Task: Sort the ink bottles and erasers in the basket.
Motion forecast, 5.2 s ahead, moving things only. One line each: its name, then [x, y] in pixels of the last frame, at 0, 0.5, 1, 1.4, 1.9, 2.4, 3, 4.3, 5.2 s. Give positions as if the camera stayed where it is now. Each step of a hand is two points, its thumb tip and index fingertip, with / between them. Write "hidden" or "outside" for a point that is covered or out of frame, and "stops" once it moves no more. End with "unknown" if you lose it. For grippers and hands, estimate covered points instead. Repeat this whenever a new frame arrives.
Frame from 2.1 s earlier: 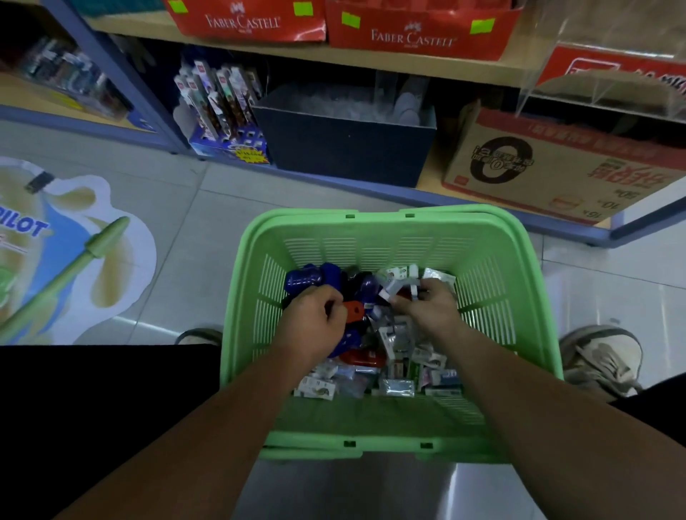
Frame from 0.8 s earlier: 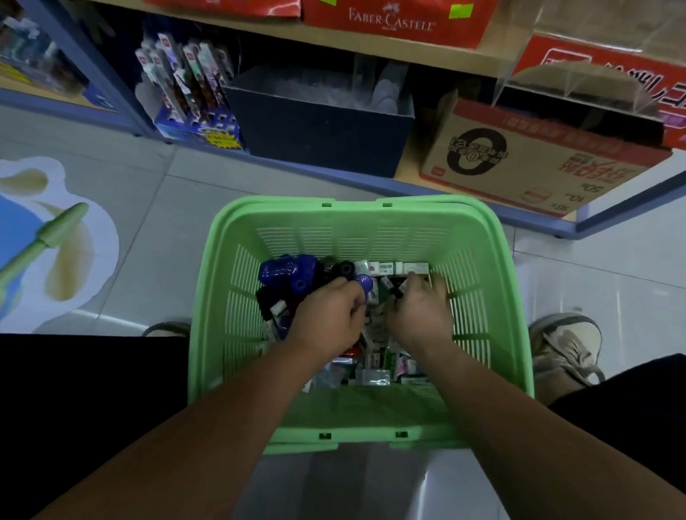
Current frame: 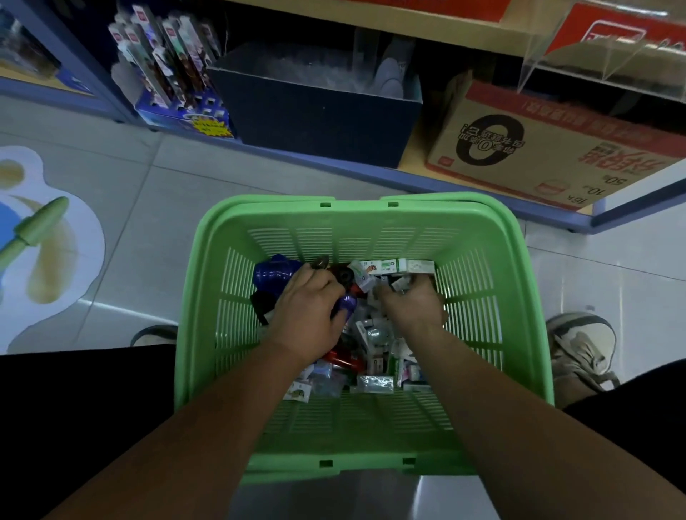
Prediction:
green plastic basket: [364, 335] [364, 335] [364, 335] [364, 335] [364, 335] [364, 335] [364, 335] [373, 341] [380, 329]
left hand: [340, 310]/[336, 293] [349, 316]/[349, 271] [342, 309]/[347, 285] [335, 296]/[343, 286] [344, 291]/[348, 283] [335, 321]/[338, 296] [373, 357]/[374, 320] [398, 318]/[421, 295] [447, 335]/[438, 299]
right hand: [372, 283]/[400, 288] [363, 287]/[392, 294] [367, 313]/[370, 304] [410, 302]/[410, 284] [379, 319]/[394, 278] [368, 318]/[400, 276] [374, 307]/[391, 274] [471, 270]/[507, 207] [487, 263]/[491, 266]

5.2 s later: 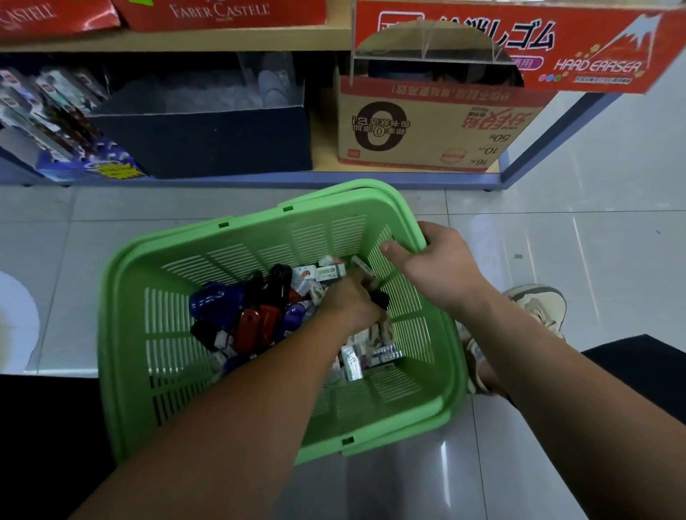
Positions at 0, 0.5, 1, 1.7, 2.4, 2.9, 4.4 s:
green plastic basket: [284, 327] [275, 340] stops
blue ink bottle: [294, 316] [283, 300] [269, 309] [259, 306] [246, 342] stops
blue ink bottle with label: hidden hidden hidden hidden [308, 266] [235, 293] [182, 309]
left hand: [385, 314]/[373, 283] [298, 302]/[287, 292] [284, 309]/[268, 292] [286, 302]/[268, 292] [244, 296]/[225, 266] [196, 306]/[201, 265] [279, 318]/[266, 331]
right hand: [387, 241]/[393, 242] [305, 284]/[311, 272] [301, 283]/[318, 287] [321, 289]/[317, 282] [327, 256]/[329, 274] [245, 281]/[247, 282] [327, 316]/[323, 297]

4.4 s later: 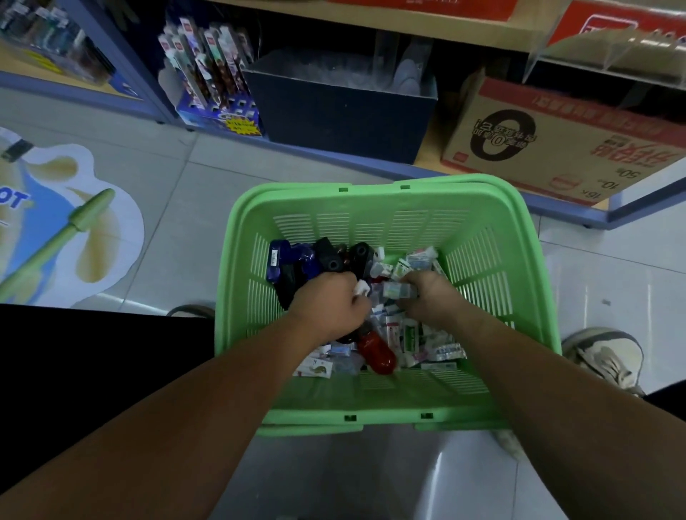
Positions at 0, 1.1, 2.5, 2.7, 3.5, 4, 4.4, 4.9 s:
red ink bottle: [376, 352] [376, 309] [345, 294] stops
bunch of white erasers: hidden hidden hidden hidden [397, 320] [395, 341] [397, 346] [394, 354]
left hand: [362, 293]/[347, 301] [385, 323]/[378, 306] [409, 333]/[405, 309] [430, 358]/[420, 304] [401, 370]/[380, 312] [380, 378]/[390, 311] [386, 386]/[391, 328] [383, 394]/[387, 336]
right hand: [399, 306]/[398, 287] [420, 372]/[414, 317] [411, 286]/[419, 247] [429, 314]/[426, 284] [391, 361]/[418, 311] [413, 390]/[404, 328] [414, 393]/[406, 358] [405, 399]/[399, 366]

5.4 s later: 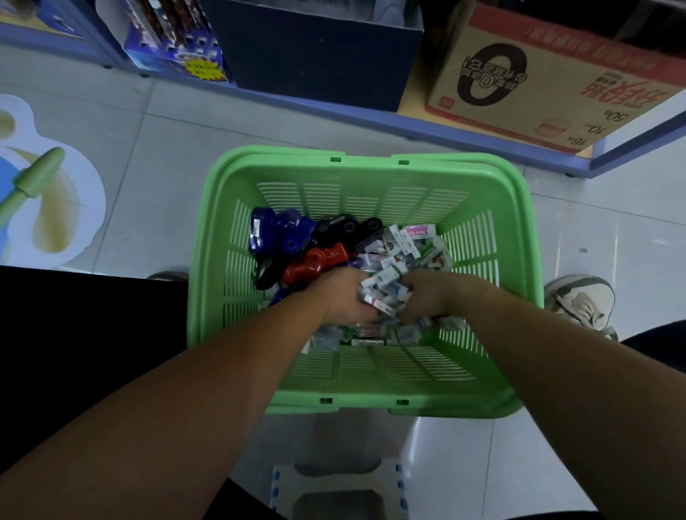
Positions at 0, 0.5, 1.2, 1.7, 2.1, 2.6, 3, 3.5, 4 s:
bunch of white erasers: [385, 289] [423, 266] [393, 273] stops
blue ink bottle: [280, 296] [280, 296] [280, 296] [280, 296] [280, 296] [280, 296] [280, 296] [280, 296] [316, 270]
left hand: [379, 318]/[378, 306] [418, 297]/[426, 269] [308, 342]/[324, 303] [312, 310]/[324, 290] [314, 309]/[326, 286] [309, 307]/[325, 288] [284, 317]/[304, 287] [274, 233]/[293, 217] [267, 300]/[286, 299]
right hand: [403, 325]/[390, 299] [408, 249]/[400, 221] [347, 345]/[342, 313] [338, 334]/[348, 325] [319, 336]/[330, 323] [417, 336]/[398, 316] [326, 330]/[327, 306] [272, 345]/[289, 294] [286, 342]/[291, 307]

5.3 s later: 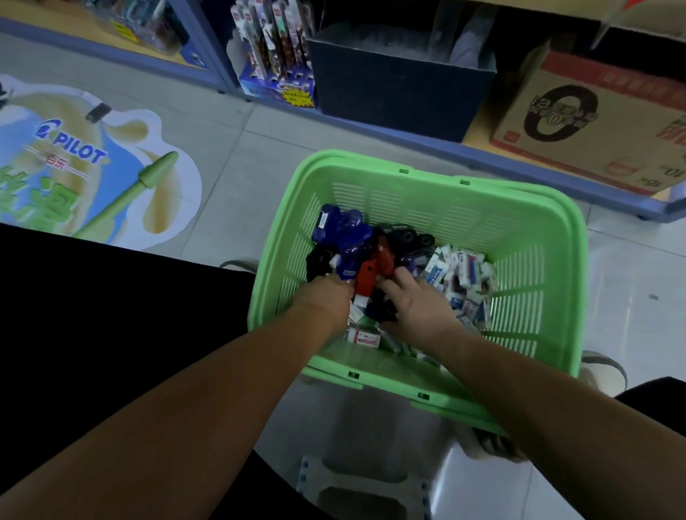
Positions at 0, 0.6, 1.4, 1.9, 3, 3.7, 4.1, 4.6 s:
purple-blue ink bottle: hidden hidden [360, 286] [355, 297] [360, 293] [355, 288] [355, 277] [350, 274]
left hand: [336, 320]/[346, 293] [353, 334]/[351, 300] [346, 313]/[337, 300] [350, 321]/[344, 293] [361, 326]/[356, 280] [360, 326]/[359, 292] [361, 325]/[363, 296] [366, 312]/[372, 314]
right hand: [380, 324]/[379, 281] [367, 323]/[378, 295] [374, 314]/[389, 317] [359, 333]/[359, 311] [351, 339]/[357, 325] [348, 343]/[351, 322] [352, 343]/[352, 329] [370, 342]/[368, 323]

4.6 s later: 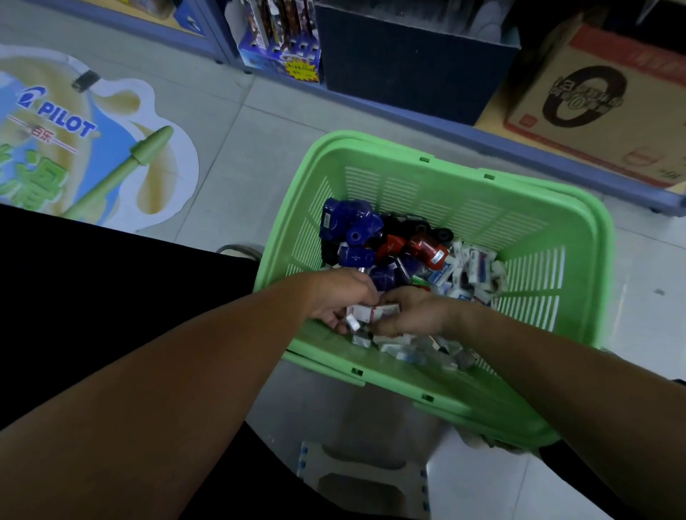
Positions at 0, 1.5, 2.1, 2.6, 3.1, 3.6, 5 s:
black ink bottle: hidden [384, 282] [363, 201] stops
dark blue ink bottle: hidden [385, 310] [385, 310] [383, 309] [376, 310] [386, 309] [377, 223]
left hand: [371, 302]/[377, 304] [347, 304]/[358, 295] [354, 250]/[355, 222] [359, 305]/[359, 299] [378, 289]/[366, 280] [363, 225]/[344, 213] [334, 294]/[347, 277]
right hand: [374, 333]/[372, 313] [380, 289]/[386, 262] [399, 216]/[402, 200] [386, 321]/[384, 299] [392, 306]/[382, 306] [379, 315]/[385, 313] [396, 248]/[399, 220]

